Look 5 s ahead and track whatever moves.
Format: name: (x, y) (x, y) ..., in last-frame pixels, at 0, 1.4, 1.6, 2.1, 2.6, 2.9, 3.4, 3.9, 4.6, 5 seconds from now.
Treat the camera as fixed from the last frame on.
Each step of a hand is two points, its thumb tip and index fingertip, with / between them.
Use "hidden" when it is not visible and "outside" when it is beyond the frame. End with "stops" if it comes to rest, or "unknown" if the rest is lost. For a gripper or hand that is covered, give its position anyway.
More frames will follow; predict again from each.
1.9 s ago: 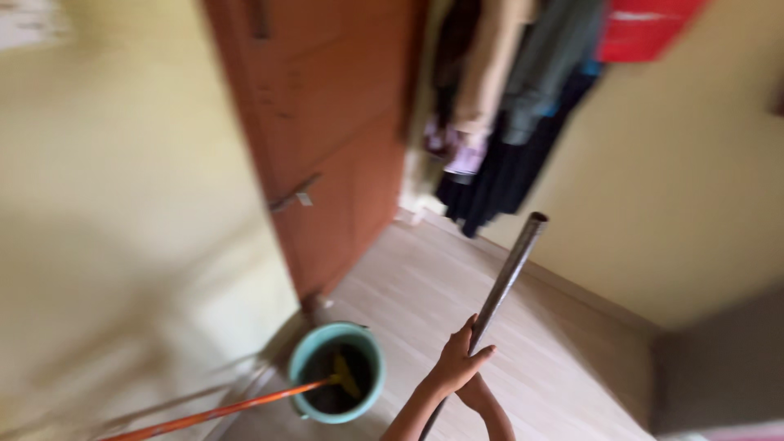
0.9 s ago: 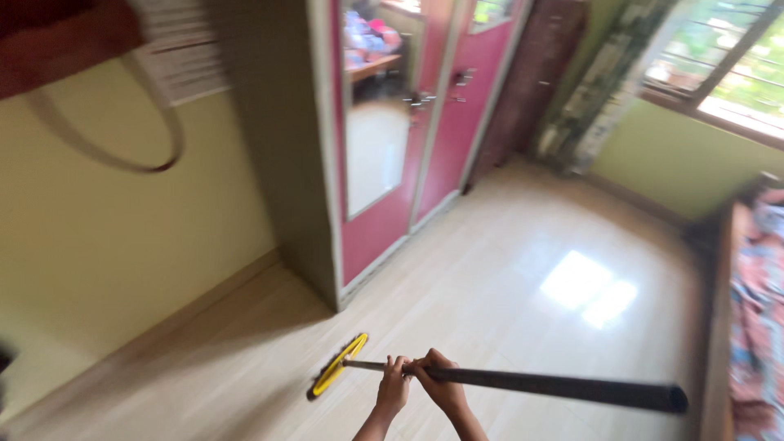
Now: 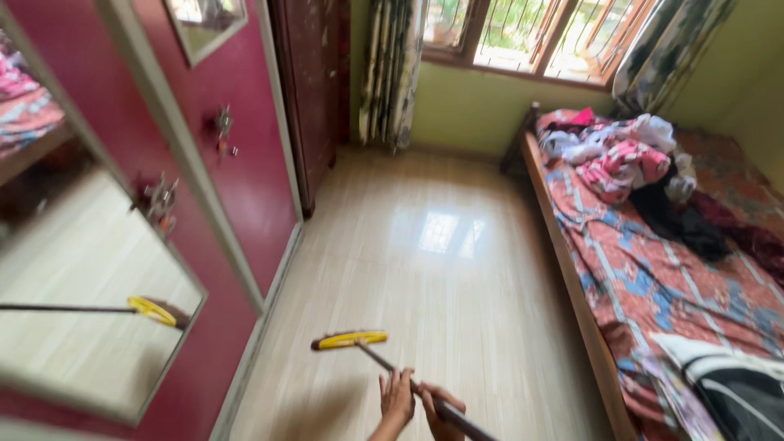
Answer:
long-handled broom with yellow head: (407, 382) (401, 183) (400, 162) (382, 100) (352, 100) (356, 102) (386, 99) (389, 100) (380, 128) (352, 137)
left hand: (410, 392)/(413, 373) (404, 188)/(407, 184) (403, 167)/(406, 164) (383, 116)/(386, 115) (354, 112)/(354, 112) (361, 121)/(360, 117) (388, 121)/(393, 117) (395, 121)/(394, 119) (386, 156)/(389, 150) (357, 161)/(362, 155)
right hand: (423, 392)/(421, 388) (411, 178)/(409, 178) (410, 155)/(407, 156) (389, 86)/(388, 86) (354, 94)/(353, 93) (357, 89)/(357, 88) (389, 81)/(388, 80) (390, 82)/(391, 83) (390, 101)/(389, 101) (361, 124)/(360, 121)

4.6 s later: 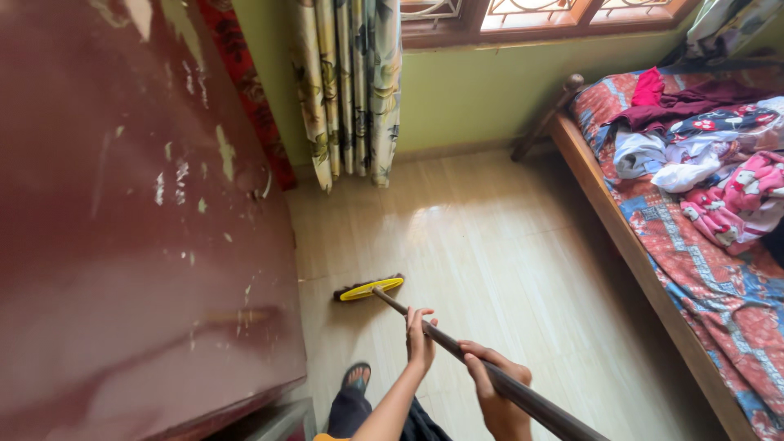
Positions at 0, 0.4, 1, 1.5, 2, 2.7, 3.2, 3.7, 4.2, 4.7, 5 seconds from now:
long-handled broom with yellow head: (426, 327) (373, 337) (497, 385) (489, 280) (461, 236) (522, 256) (480, 186) (525, 185) (589, 225) (617, 202) (597, 184)
left hand: (430, 323)/(432, 312) (380, 333)/(383, 318) (503, 395)/(504, 380) (482, 282)/(490, 266) (457, 254)/(465, 242) (516, 281)/(526, 263) (469, 205)/(473, 188) (515, 204)/(513, 187) (576, 248)/(578, 236) (614, 220)/(606, 202) (592, 213)/(593, 196)
right hand: (470, 357)/(463, 346) (408, 381)/(402, 372) (565, 433)/(556, 428) (510, 317)/(507, 310) (469, 255)/(470, 250) (559, 303)/(555, 297) (519, 199)/(516, 195) (566, 195)/(563, 192) (660, 225)/(653, 222) (661, 209)/(656, 208) (606, 195)/(608, 193)

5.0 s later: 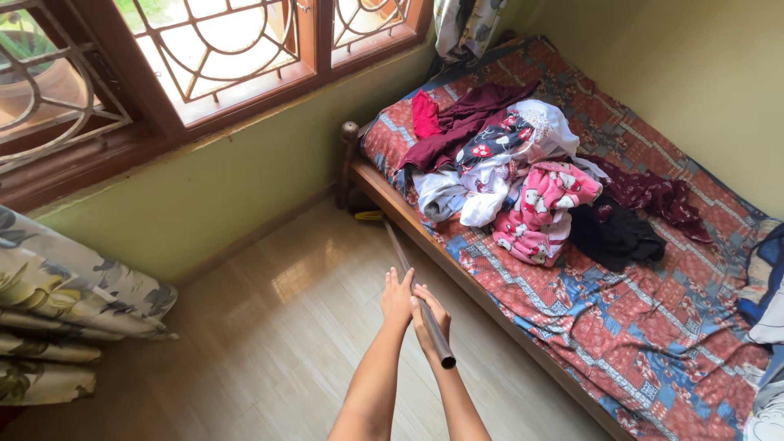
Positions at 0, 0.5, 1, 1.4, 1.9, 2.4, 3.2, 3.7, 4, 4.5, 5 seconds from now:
long-handled broom with yellow head: (407, 269) (425, 341) outside (469, 426) outside outside outside outside outside outside outside
left hand: (418, 290)/(412, 269) (431, 358)/(426, 330) outside/(445, 420) outside/(476, 402) outside outside/(397, 423) outside/(383, 440) outside outside outside outside
right hand: (416, 301)/(417, 293) (460, 384)/(455, 375) outside outside outside outside outside outside outside outside outside

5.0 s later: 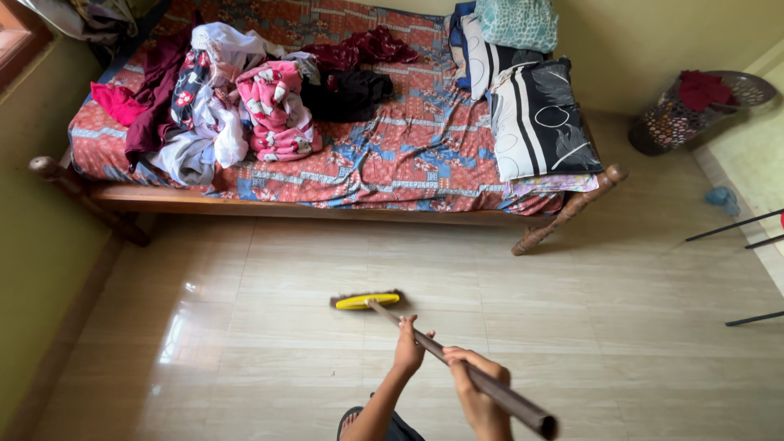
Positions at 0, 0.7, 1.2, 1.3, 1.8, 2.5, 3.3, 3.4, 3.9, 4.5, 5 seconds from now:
long-handled broom with yellow head: (416, 336) (403, 318) (485, 384) (508, 387) (541, 337) (481, 363) (416, 303) (438, 311) (525, 365) (457, 420) outside
left hand: (431, 336)/(417, 312) (411, 322)/(406, 302) (497, 385)/(483, 356) (521, 390)/(506, 358) (536, 363)/(547, 339) (484, 367)/(480, 353) (415, 300)/(400, 295) (432, 314)/(422, 303) (506, 362)/(501, 345) (441, 398)/(422, 389) (617, 422)/(597, 411)
right hand: (456, 357)/(449, 354) (417, 342)/(414, 335) (552, 419)/(542, 412) (574, 425)/(565, 419) (545, 355)/(546, 348) (548, 393)/(536, 391) (468, 316)/(462, 318) (496, 316)/(488, 318) (641, 369)/(624, 369) outside outside

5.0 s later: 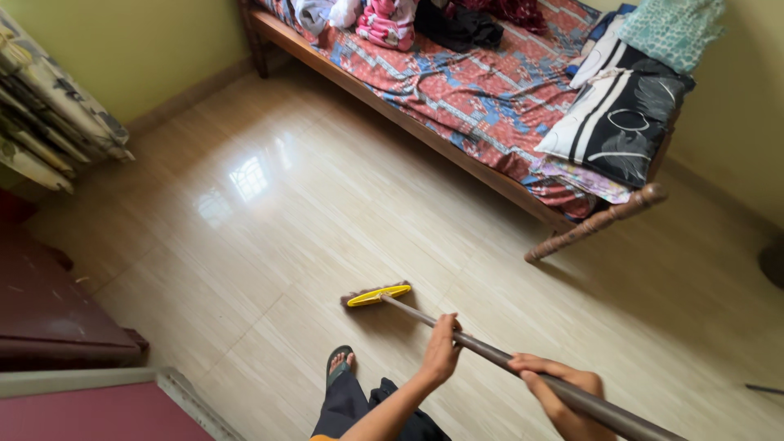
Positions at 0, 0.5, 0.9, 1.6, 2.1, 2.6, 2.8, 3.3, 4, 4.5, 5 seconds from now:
long-handled broom with yellow head: (453, 334) (352, 295) (305, 296) (377, 328) (274, 325) (334, 366) (385, 364) (307, 304) (222, 315) (224, 345) (304, 384)
left hand: (465, 337)/(455, 318) (346, 280)/(357, 277) (309, 296)/(307, 280) (391, 319)/(383, 308) (263, 309)/(264, 298) (352, 352)/(331, 347) (398, 355)/(388, 349) (323, 293)/(312, 276) (245, 309)/(242, 306) (244, 333)/(237, 326) (314, 380)/(310, 367)
right hand: (526, 375)/(515, 367) (400, 342)/(391, 334) (323, 324)/(318, 317) (439, 356)/(429, 351) (297, 346)/(290, 349) (388, 387)/(380, 391) (455, 380)/(450, 381) (370, 325)/(360, 320) (244, 342)/(233, 341) (247, 373)/(241, 375) (364, 418)/(356, 424)

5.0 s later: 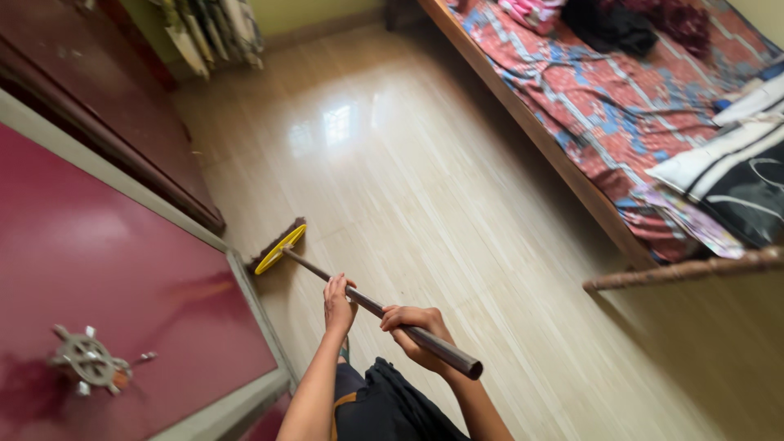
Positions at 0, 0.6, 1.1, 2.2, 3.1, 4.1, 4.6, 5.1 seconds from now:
long-handled broom with yellow head: (348, 292) (473, 388) outside outside (630, 397) outside outside outside
left hand: (351, 302)/(352, 289) (465, 374)/(464, 370) outside outside (612, 407)/(625, 388) outside outside outside
right hand: (396, 328)/(388, 328) outside outside outside (654, 436)/(653, 431) outside outside outside

